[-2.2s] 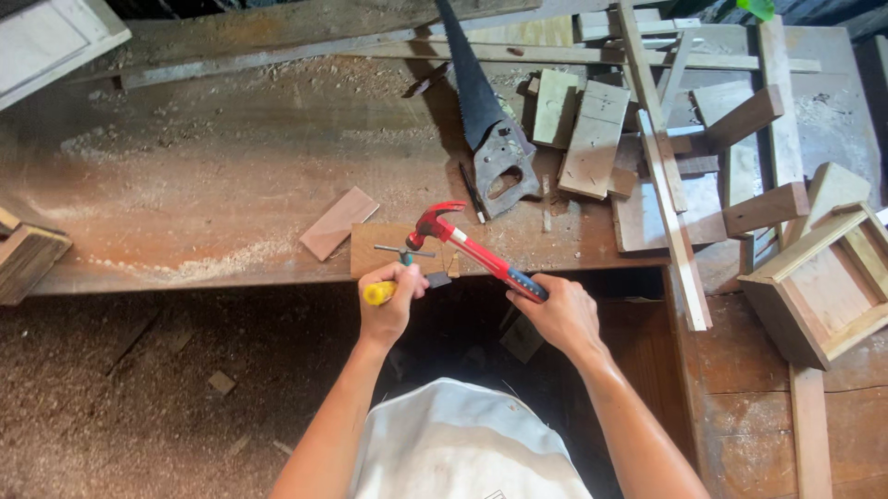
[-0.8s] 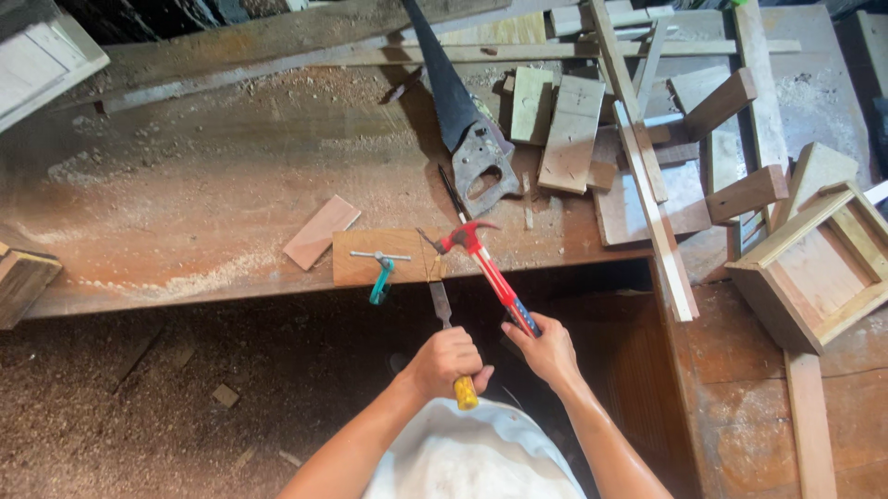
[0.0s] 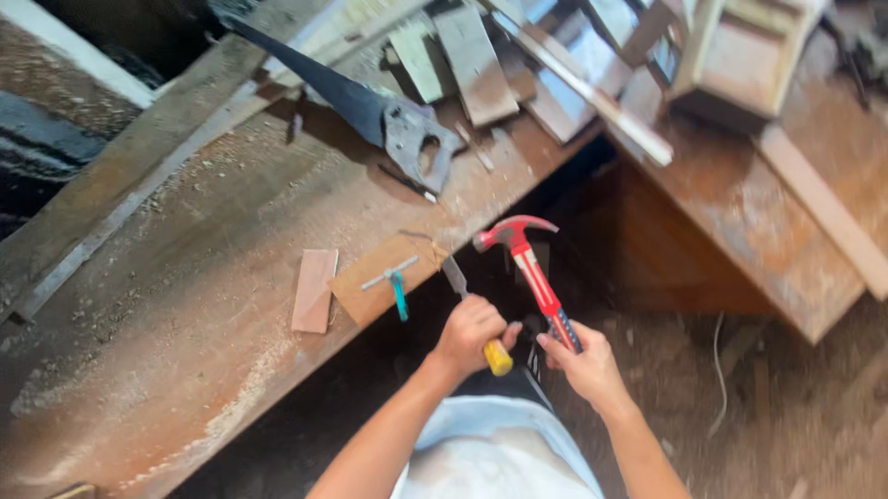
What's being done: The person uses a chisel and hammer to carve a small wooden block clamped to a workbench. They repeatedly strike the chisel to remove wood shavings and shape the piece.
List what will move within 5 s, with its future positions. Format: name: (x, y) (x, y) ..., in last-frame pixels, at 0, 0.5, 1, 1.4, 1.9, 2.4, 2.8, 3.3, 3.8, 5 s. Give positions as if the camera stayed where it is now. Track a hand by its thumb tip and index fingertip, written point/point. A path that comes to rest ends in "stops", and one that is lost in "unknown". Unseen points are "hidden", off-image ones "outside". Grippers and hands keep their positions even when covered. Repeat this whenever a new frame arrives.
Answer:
red claw hammer: (534, 277) (581, 294) (589, 291) (592, 299) (596, 349) (587, 362) (584, 354) (590, 353) (595, 351) (595, 342)
yellow-handled chisel: (476, 319) (501, 287) (511, 296) (513, 302) (516, 289) (518, 295) (521, 299) (521, 299) (525, 283) (515, 292)
left hand: (517, 327)/(492, 337) (544, 306)/(520, 300) (540, 301)/(525, 309) (543, 309)/(528, 317) (546, 292)/(533, 301) (553, 294)/(533, 304) (558, 303)/(540, 315) (559, 296)/(542, 310) (565, 281)/(548, 295) (551, 307)/(534, 308)
right hand: (542, 342)/(548, 345) (568, 365)/(566, 341) (594, 348)/(585, 346) (597, 344)/(583, 348) (585, 372)/(591, 369) (579, 374)/(588, 362) (581, 366)/(581, 358) (580, 369)/(580, 362) (585, 367)/(585, 364) (588, 365)/(588, 360)

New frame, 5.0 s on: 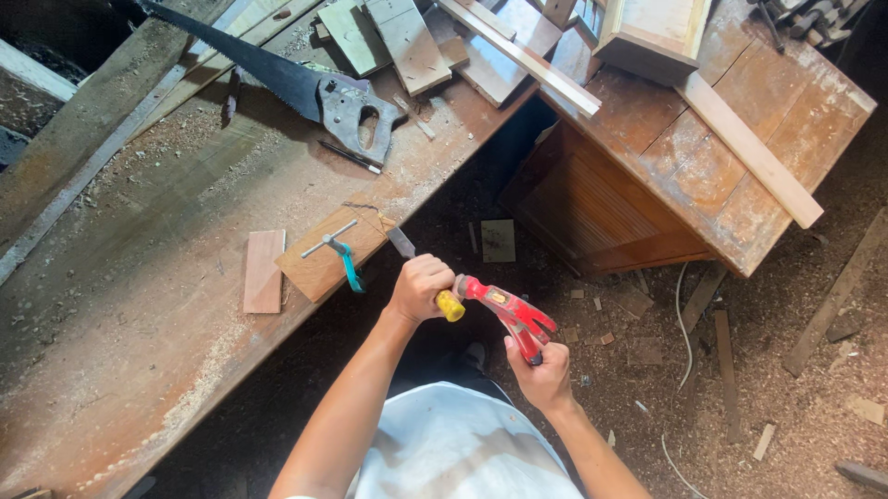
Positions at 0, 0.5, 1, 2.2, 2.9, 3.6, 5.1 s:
red claw hammer: (515, 319) (513, 327) (509, 326) (537, 359) (517, 336) (515, 333) (522, 354)
left hand: (463, 287)/(444, 290) (472, 272)/(454, 286) (476, 303)/(464, 298) (462, 261)/(447, 279) (468, 261)/(453, 276) (472, 263)/(456, 278) (466, 257)/(450, 273)
right hand: (508, 342)/(510, 338) (507, 345)/(512, 351) (506, 344)/(508, 340) (527, 355)/(531, 360) (521, 355)/(523, 354) (526, 352)/(527, 348) (521, 349)/(524, 356)

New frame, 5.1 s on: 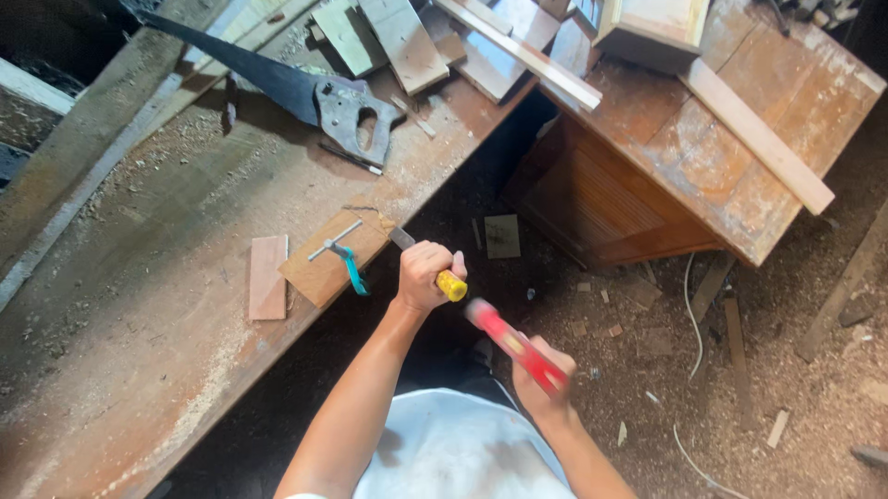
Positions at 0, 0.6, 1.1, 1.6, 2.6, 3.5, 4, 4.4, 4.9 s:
red claw hammer: (520, 349) (500, 329) (497, 326) (495, 330) (515, 322) (513, 326) (521, 325) (508, 335) (533, 337)

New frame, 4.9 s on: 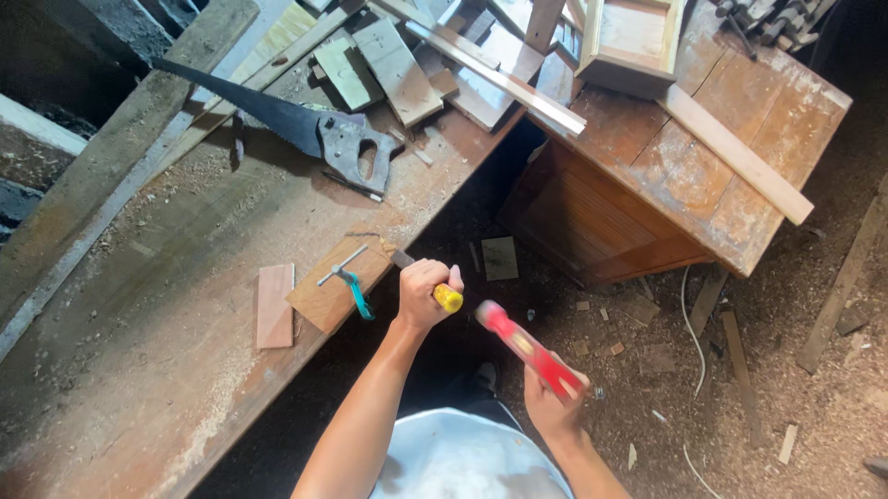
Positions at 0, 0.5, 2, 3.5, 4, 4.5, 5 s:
red claw hammer: (531, 353) (526, 318) (570, 236) (559, 255) (569, 249) (569, 255) (585, 241)
yellow-handled chisel: (426, 280) (431, 282) (468, 263) (460, 250) (463, 251) (460, 248) (460, 241)
left hand: (456, 267)/(443, 287) (473, 284)/(455, 289) (504, 241)/(495, 262) (492, 221)/(485, 243) (495, 225)/(489, 243) (497, 227)/(493, 238) (491, 214)/(484, 233)
right hand: (528, 353)/(529, 360) (519, 338)/(520, 340) (566, 270)/(584, 286) (557, 272)/(569, 285) (558, 275)/(573, 293) (565, 285)/(581, 305) (571, 286)/(583, 305)

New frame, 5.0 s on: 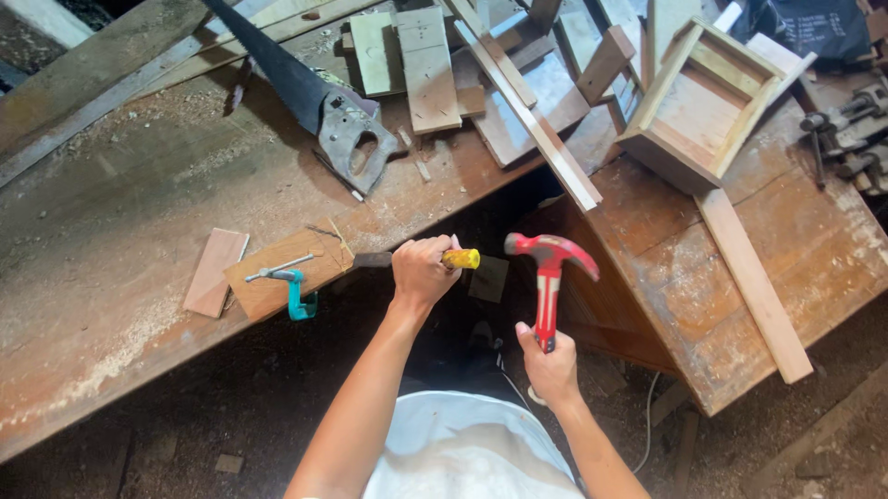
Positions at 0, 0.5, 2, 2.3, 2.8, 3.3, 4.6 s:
red claw hammer: (548, 290) (542, 290) (518, 290) (535, 288) (516, 290) (516, 291) (584, 290)

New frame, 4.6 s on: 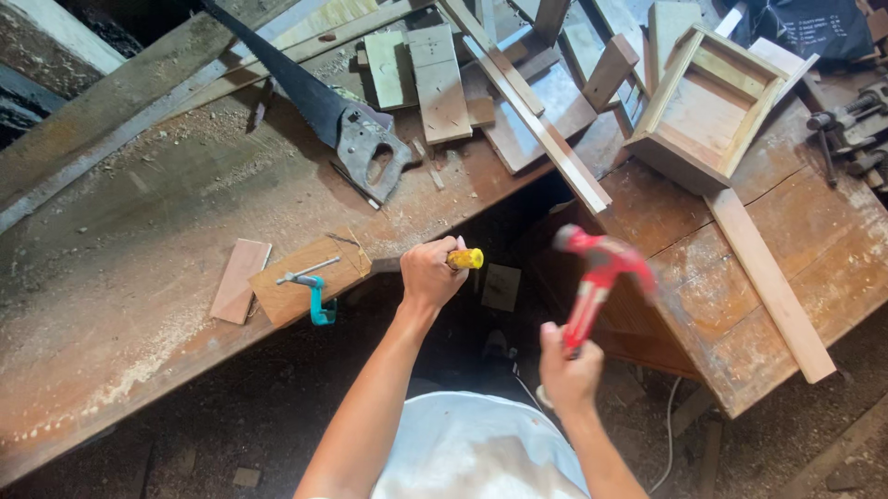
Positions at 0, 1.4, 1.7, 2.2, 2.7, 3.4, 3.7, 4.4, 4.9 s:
red claw hammer: (592, 291) (533, 299) (544, 292) (513, 306) (491, 320) (482, 325) (474, 345) (507, 345) (523, 359)
yellow-handled chisel: (431, 261) (432, 280) (431, 288) (401, 288) (387, 256) (383, 247) (388, 254) (410, 259) (414, 270)
left hand: (465, 248)/(456, 256) (469, 286)/(466, 282) (470, 299)/(466, 296) (441, 284)/(422, 298) (429, 250)/(408, 263) (425, 246)/(401, 258) (429, 248)/(406, 260) (449, 263)/(429, 270) (450, 281)/(440, 284)
right hand: (542, 328)/(548, 354) (525, 336)/(538, 360) (529, 337)/(540, 362) (499, 345)/(511, 370) (467, 353)/(476, 375) (455, 360)/(455, 381) (448, 365)/(448, 386) (465, 370)/(463, 395) (482, 378)/(475, 403)

